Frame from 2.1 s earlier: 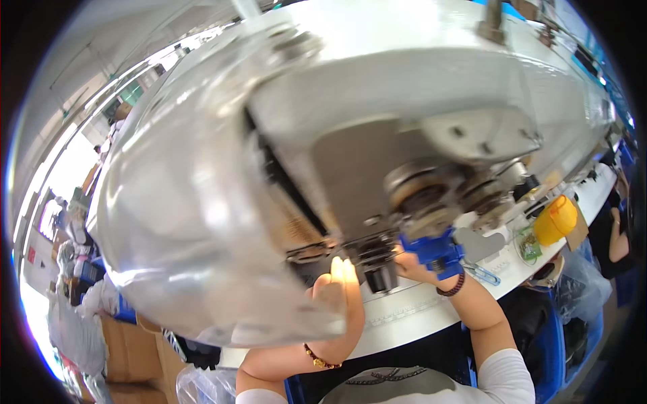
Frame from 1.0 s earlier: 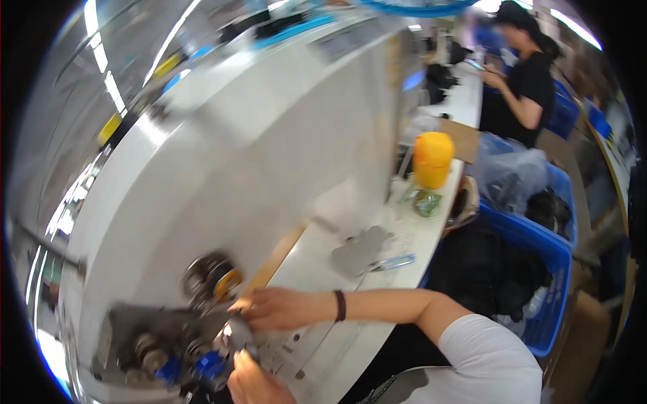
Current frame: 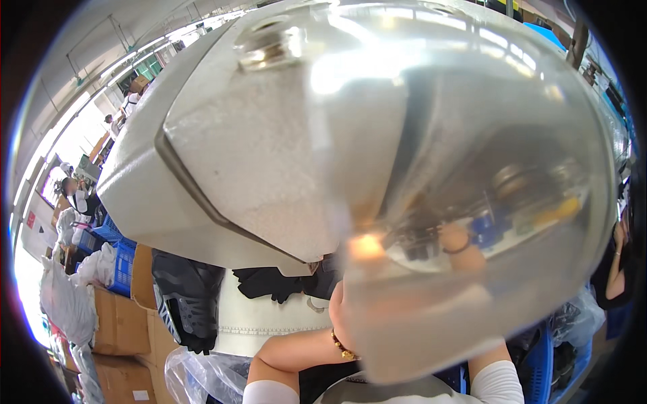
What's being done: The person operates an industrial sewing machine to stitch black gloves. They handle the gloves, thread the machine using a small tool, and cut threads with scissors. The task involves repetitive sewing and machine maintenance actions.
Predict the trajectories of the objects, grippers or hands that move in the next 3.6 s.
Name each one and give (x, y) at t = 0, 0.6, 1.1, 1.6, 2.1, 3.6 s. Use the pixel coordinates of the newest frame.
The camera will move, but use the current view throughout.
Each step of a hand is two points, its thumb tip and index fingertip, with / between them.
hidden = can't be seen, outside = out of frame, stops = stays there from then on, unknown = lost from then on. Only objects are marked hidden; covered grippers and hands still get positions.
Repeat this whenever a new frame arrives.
black shoe upper: (326, 279) (327, 268) hidden hidden hidden (375, 306)
left hand: (378, 290)/(374, 283) (362, 286)/(363, 268) (367, 288)/(363, 280) (360, 282)/(358, 277) (348, 288)/(352, 281) (341, 271)/(338, 259)
right hand: (403, 261)/(399, 247) (400, 262)/(400, 255) (402, 284)/(391, 272) (397, 286)/(390, 270) (393, 269)/(397, 246) (390, 285)/(384, 274)

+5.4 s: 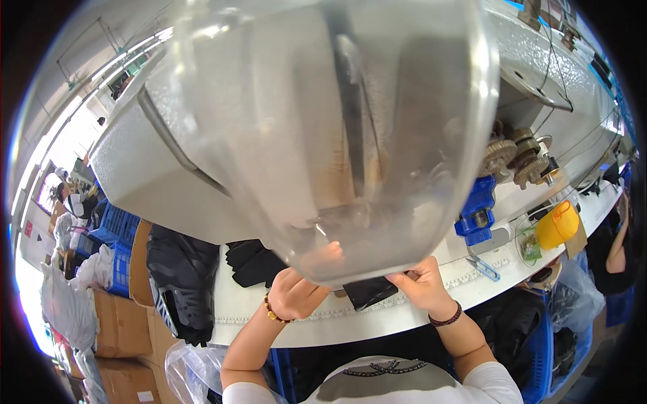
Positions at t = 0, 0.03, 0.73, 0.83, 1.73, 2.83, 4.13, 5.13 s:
black shoe upper: (368, 290) (369, 289) hidden hidden hidden hidden (432, 219) (434, 324)
left hand: (331, 275)/(336, 268) (331, 275)/(335, 267) (323, 272)/(332, 261) (324, 269)/(334, 260) (324, 250)/(325, 244) (325, 263)/(328, 254) (408, 297)/(388, 257) (382, 319)/(390, 315)
right hand: (388, 275)/(378, 268) (388, 275)/(378, 268) (390, 259)/(387, 252) (388, 261)/(386, 254) (386, 245)/(391, 218) (388, 257)/(388, 240) (478, 245)/(473, 225) (436, 278)/(438, 271)

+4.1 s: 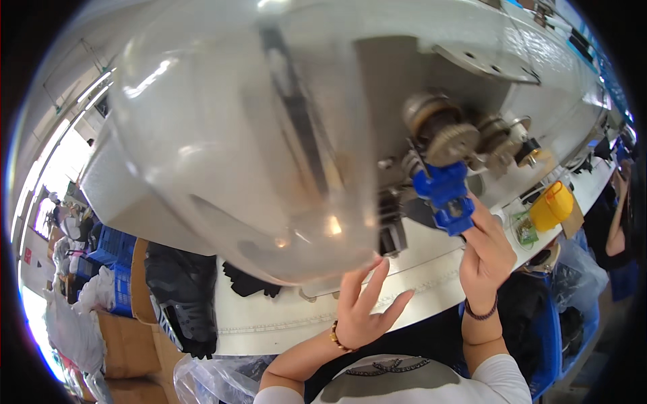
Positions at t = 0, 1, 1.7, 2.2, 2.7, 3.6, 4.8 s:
black shoe upper: (420, 212) (431, 317) (418, 320) (417, 321) (418, 319) (418, 317) (407, 332)
left hand: (404, 292)/(379, 255) (379, 316)/(387, 312) (371, 332)/(385, 318) (374, 333)/(387, 326) (374, 329)/(386, 322) (367, 335)/(376, 336) (371, 335)/(378, 330)
right hand: (469, 234)/(461, 215) (428, 271)/(429, 264) (407, 270)/(405, 260) (402, 270)/(400, 261) unknown

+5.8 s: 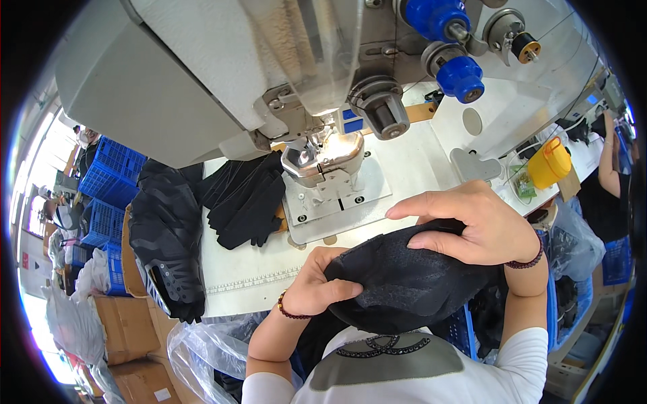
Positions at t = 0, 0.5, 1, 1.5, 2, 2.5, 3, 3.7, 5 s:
black shoe upper: (409, 278) (416, 273) (370, 236) (380, 219) (382, 223) (323, 285) hidden hidden hidden
left hand: (356, 292)/(376, 265) (358, 284)/(379, 259) (330, 236)/(333, 215) (370, 266)/(312, 195) (371, 271)/(331, 203) (322, 316)/(302, 296) (224, 326)/(223, 320) (276, 232)/(245, 203) (331, 188)/(304, 151)
right hand: (420, 246)/(397, 211) (425, 241)/(403, 211) (410, 217)/(397, 202) (428, 198)/(429, 185) (429, 201)/(431, 190) (380, 229)/(371, 210) (359, 235)/(356, 232) (381, 217)/(377, 204) (469, 211)/(473, 206)

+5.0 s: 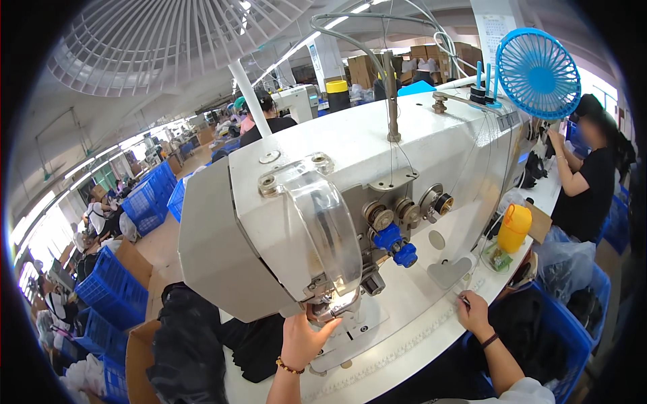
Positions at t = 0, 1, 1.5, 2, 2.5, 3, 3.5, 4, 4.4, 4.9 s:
light blue thread snips: (465, 301) (465, 301) (465, 301) (466, 301) (467, 301) (467, 302) (467, 301) (471, 302) (443, 300) hidden
hinged metal bobbin cover: (318, 313) (318, 313) (318, 313) (318, 313) (318, 313) (318, 313) (323, 310) (295, 323) (288, 326) (288, 326)
left hand: (341, 323)/(315, 299) (341, 323)/(318, 306) (341, 324)/(320, 307) (344, 323)/(321, 308) (343, 319)/(319, 305) (344, 323)/(321, 308) (343, 322)/(321, 307) (316, 334)/(292, 309) (307, 344)/(284, 308) (307, 343)/(284, 314)
right hand: (459, 303)/(461, 298) (460, 301)/(462, 299) (461, 300)/(462, 299) (461, 300)/(463, 299) (462, 299)/(463, 299) (461, 300)/(463, 299) (462, 301)/(463, 299) (465, 298)/(467, 297) (442, 303)/(441, 295) (373, 242)/(374, 239)

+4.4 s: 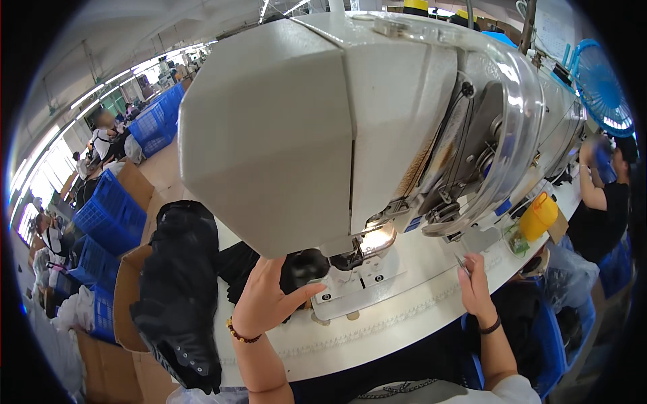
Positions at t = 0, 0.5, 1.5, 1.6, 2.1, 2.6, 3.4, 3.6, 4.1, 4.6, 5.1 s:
light blue thread snips: (464, 267) hidden hidden hidden (438, 244) (425, 261) (428, 269) (426, 270) (421, 265) (423, 272) (429, 346)
gold bobbin with black thread: hidden hidden hidden hidden hidden hidden hidden hidden (275, 270) (346, 341) (386, 343)
left hand: (322, 290)/(301, 242) (322, 289)/(301, 249) (318, 293)/(302, 253) (318, 287)/(302, 253) (339, 247)/(328, 236) (335, 244)/(331, 233) (335, 242)/(324, 234) (330, 239)/(324, 235) (268, 271)/(278, 267) (334, 344)/(353, 342) (373, 343)/(395, 333)
right hand: (462, 271)/(462, 261) (407, 185)/(407, 182) (379, 168)/(379, 171) (381, 167)/(380, 170) (441, 222)/(435, 230) (430, 246)/(426, 254) (429, 258)/(428, 263) (427, 259)/(426, 264) (420, 267)/(422, 262) (420, 273)/(423, 268) (388, 356)/(392, 328)

